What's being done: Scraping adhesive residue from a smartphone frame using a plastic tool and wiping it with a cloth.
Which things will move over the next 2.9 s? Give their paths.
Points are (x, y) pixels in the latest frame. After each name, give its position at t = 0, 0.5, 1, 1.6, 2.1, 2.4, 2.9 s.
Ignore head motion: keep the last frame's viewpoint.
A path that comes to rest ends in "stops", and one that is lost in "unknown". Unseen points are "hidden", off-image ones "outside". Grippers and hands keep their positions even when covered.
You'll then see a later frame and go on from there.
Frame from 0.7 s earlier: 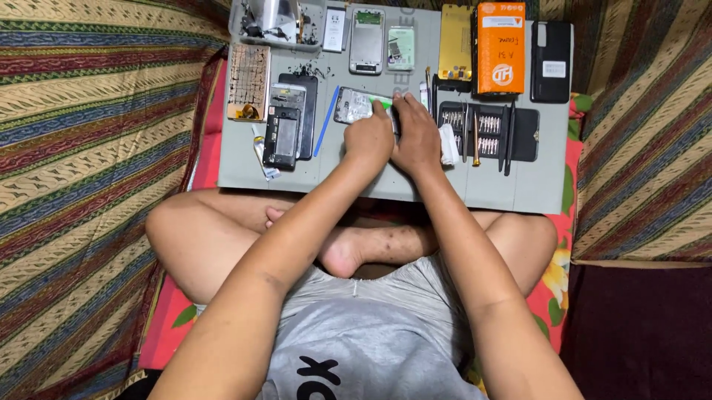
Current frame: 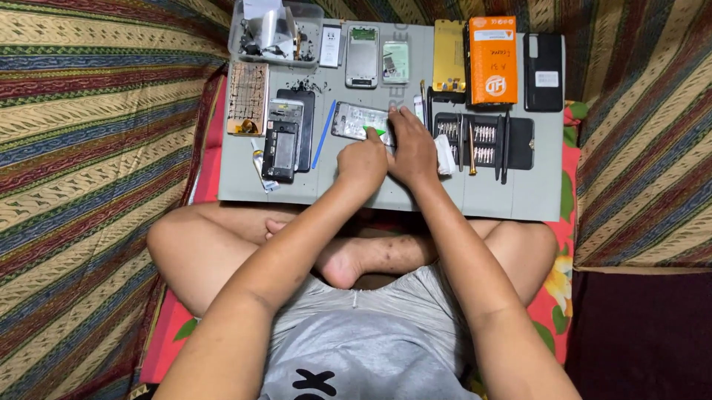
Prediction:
green plastic scraper pick: (375, 132) (374, 132) (376, 127) (376, 125) (376, 126) (379, 118) (378, 121)

